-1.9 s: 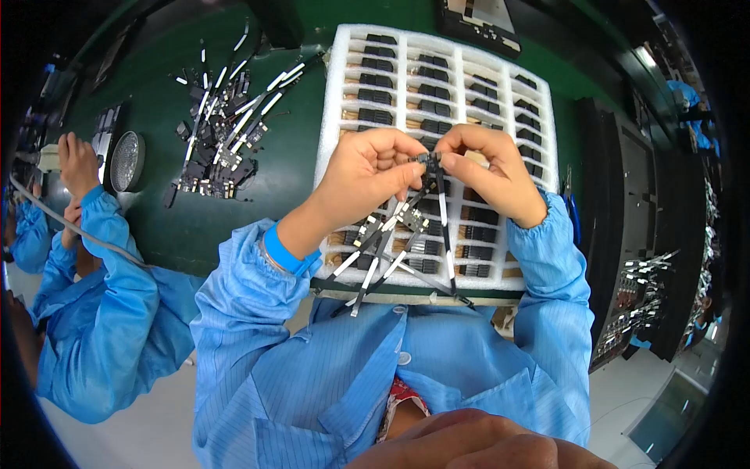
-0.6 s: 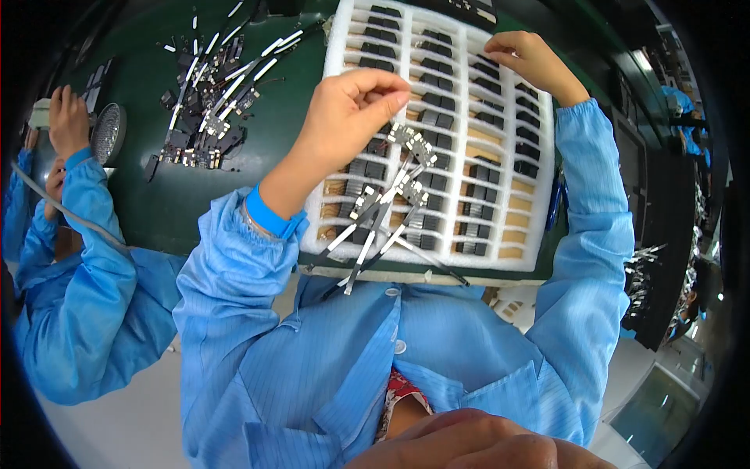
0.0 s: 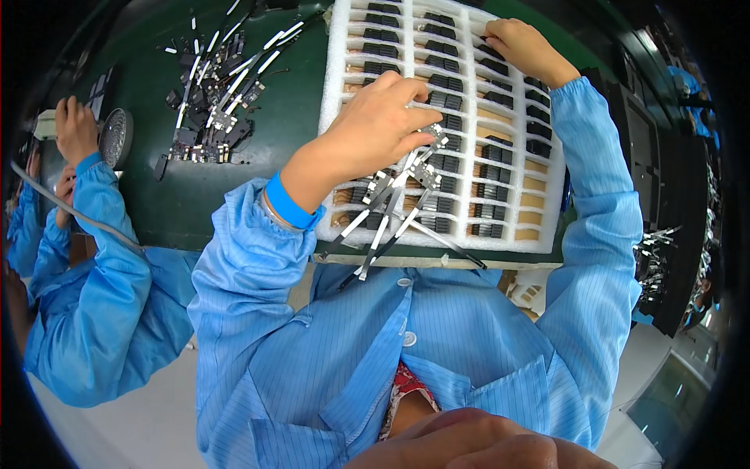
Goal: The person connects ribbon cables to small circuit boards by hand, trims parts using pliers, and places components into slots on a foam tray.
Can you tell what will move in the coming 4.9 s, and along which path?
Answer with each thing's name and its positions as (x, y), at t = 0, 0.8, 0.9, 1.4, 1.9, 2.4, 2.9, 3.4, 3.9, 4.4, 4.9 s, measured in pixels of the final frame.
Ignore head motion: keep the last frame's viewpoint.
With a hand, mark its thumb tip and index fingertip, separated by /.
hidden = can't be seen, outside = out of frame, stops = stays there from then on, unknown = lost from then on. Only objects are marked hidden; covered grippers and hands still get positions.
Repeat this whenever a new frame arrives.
small circuit board with ribbon cable: (435, 136) (411, 98) (418, 102) (419, 90) (425, 90) stops
small black module with wires: hidden (504, 33) (506, 43) (486, 78) (484, 92) (476, 95) stops
left hand: (428, 138)/(437, 116) (419, 109)/(423, 96) (424, 110)/(428, 95) (421, 99)/(423, 87) (424, 93)/(430, 89) (425, 89)/(429, 91) (427, 93)/(428, 88) (426, 89)/(429, 94) (429, 94)/(427, 93) (427, 90)/(427, 92) (426, 88)/(430, 92)
right hand: (490, 38)/(490, 33) (510, 37)/(502, 29) (500, 43)/(493, 38) (467, 79)/(463, 71) (457, 93)/(458, 87) (450, 99)/(451, 95) (448, 103)/(447, 100) (446, 100)/(445, 95) (445, 100)/(447, 99) (448, 99)/(446, 94) (447, 101)/(444, 101)

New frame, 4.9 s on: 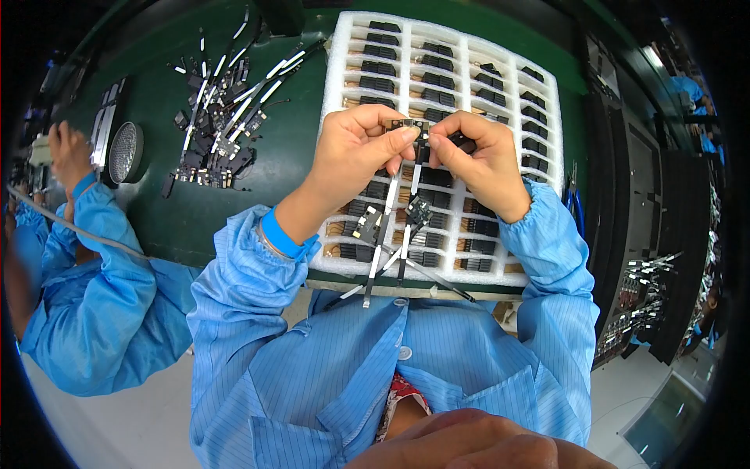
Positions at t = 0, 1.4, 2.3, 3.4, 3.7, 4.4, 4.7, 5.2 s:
small circuit board with ribbon cable: (414, 129) outside (551, 5) hidden hidden hidden hidden hidden
small circuit board with ribbon cable: (418, 212) (418, 212) (418, 212) (398, 94) (417, 117) (422, 147) stops
small black module with wires: (462, 141) (588, 12) hidden hidden hidden hidden hidden hidden
left hand: (411, 131)/(416, 134) (409, 140)/(408, 119) (408, 137)/(408, 122) (392, 141)/(419, 92) (397, 126)/(424, 113) (420, 156)/(432, 150) (425, 157)/(434, 152) unknown
right hand: (433, 142)/(432, 141) (622, 11)/(609, 4) (543, 8)/(553, 12) (452, 172)/(434, 194) (457, 199)/(436, 218) (499, 172)/(498, 166) (514, 106)/(511, 93) (491, 69)/(493, 61)

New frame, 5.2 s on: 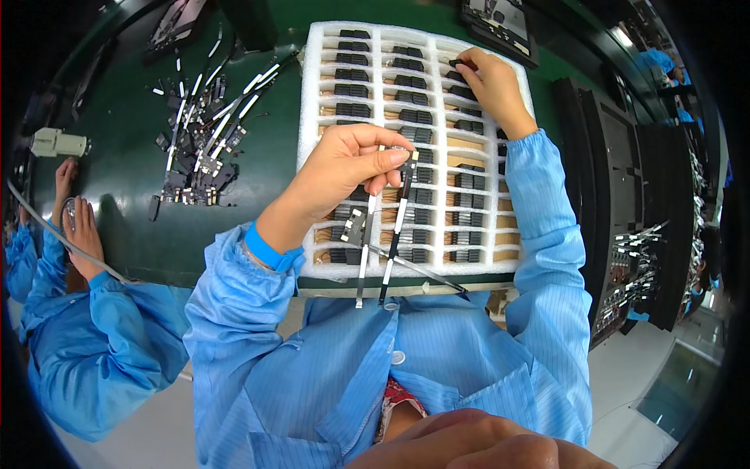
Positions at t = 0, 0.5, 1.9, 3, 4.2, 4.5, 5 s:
small circuit board with ribbon cable: (406, 155) (402, 153) (382, 143) (384, 122) (385, 122) (389, 127) (391, 138)
small black module with wires: (464, 64) (467, 65) (399, 131) (429, 116) (432, 122) (436, 126) (431, 140)
right hand: (461, 66)/(462, 57) (458, 65)/(462, 59) (402, 142)/(398, 126) (409, 120)/(407, 120) (409, 127)/(407, 124) (411, 132)/(411, 129) (412, 141)/(416, 136)

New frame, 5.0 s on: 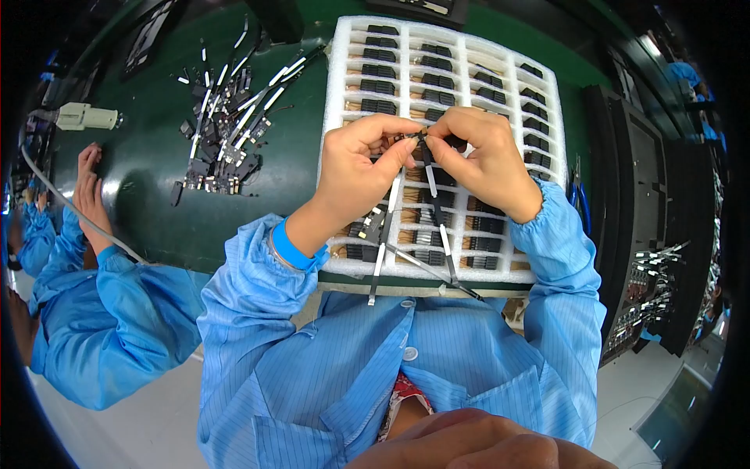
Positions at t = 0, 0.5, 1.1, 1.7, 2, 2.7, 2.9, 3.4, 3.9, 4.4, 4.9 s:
small circuit board with ribbon cable: (414, 138) (467, 127) (637, 44) (624, 85) hidden hidden hidden hidden hidden hidden hidden
small circuit board with ribbon cable: hidden hidden hidden hidden hidden (390, 147) (390, 147) (390, 147) (391, 144) (399, 139) (405, 147)
small circuit board with ribbon cable: (371, 224) (371, 224) (371, 224) (371, 224) (371, 224) (371, 224) (374, 218) (377, 205) stops
small black module with wires: (455, 143) (471, 150) hidden hidden hidden hidden hidden hidden hidden hidden hidden
small black module with wires: hidden hidden hidden hidden hidden hidden hidden hidden (486, 73) (489, 63) (462, 130)
left hand: (411, 144)/(418, 126) (422, 143)/(424, 114) (411, 133)/(414, 123) (416, 136)/(419, 128) (412, 144)/(414, 131) (384, 213)/(383, 184) (374, 237)/(376, 206) (368, 222)/(388, 191) (391, 155)/(395, 131) (397, 151)/(401, 133) (405, 155)/(412, 139)
right hand: (435, 143)/(439, 137) (488, 115)/(479, 115) (642, 39)/(640, 38) (621, 83)/(621, 83) (630, 47)/(632, 47) (587, 191)/(590, 190) (562, 207)/(564, 202) (499, 77)/(497, 70) (485, 69)/(485, 67) (488, 69)/(478, 56) (443, 137)/(435, 121)

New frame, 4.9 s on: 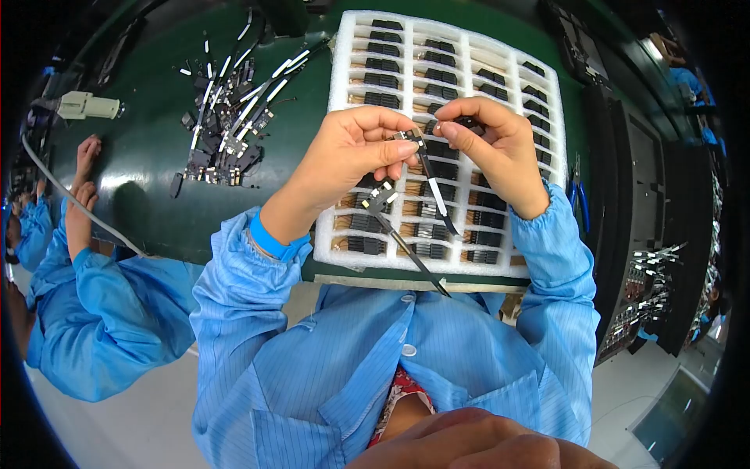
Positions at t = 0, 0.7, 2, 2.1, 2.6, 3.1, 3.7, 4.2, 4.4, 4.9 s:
small black module with wires: (466, 123) (453, 136) (462, 132) (463, 132) (463, 139) hidden hidden (459, 149) stops
right hand: (448, 129)/(439, 114) (440, 141)/(439, 129) (439, 139)/(440, 129) (439, 136)/(441, 128) (438, 141)/(436, 139) (440, 144)/(435, 158) (437, 150)/(434, 162) (435, 149)/(437, 152) stops

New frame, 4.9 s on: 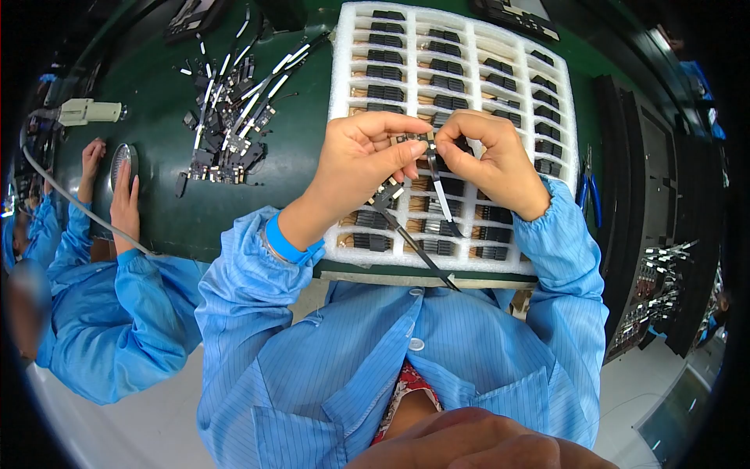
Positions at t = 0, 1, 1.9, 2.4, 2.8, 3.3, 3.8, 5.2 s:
small circuit board with ribbon cable: (414, 141) (445, 123) (445, 123) (445, 123) (445, 123) (445, 123) (445, 123) hidden
small circuit board with ribbon cable: (388, 193) (380, 188) (388, 137) (383, 130) (384, 131) (384, 135) (386, 136) (395, 142)
small black module with wires: (463, 144) (480, 135) (480, 135) (480, 135) (480, 135) (480, 135) (480, 135) hidden
small black module with wires: hidden hidden hidden (496, 63) (499, 64) (499, 64) (506, 61) (460, 137)
left hand: (420, 145)/(426, 126) (387, 200)/(376, 177) (393, 138)/(398, 129) (389, 129)/(397, 121) (390, 132)/(399, 125) (392, 134)/(400, 126) (393, 135)/(401, 128) (402, 144)/(408, 136)
right hand: (444, 148)/(446, 145) (488, 97)/(488, 91) (500, 65)/(499, 59) (499, 67)/(497, 57) (503, 68)/(497, 57) (503, 69)/(501, 57) (503, 64)/(497, 54) (430, 140)/(426, 132)

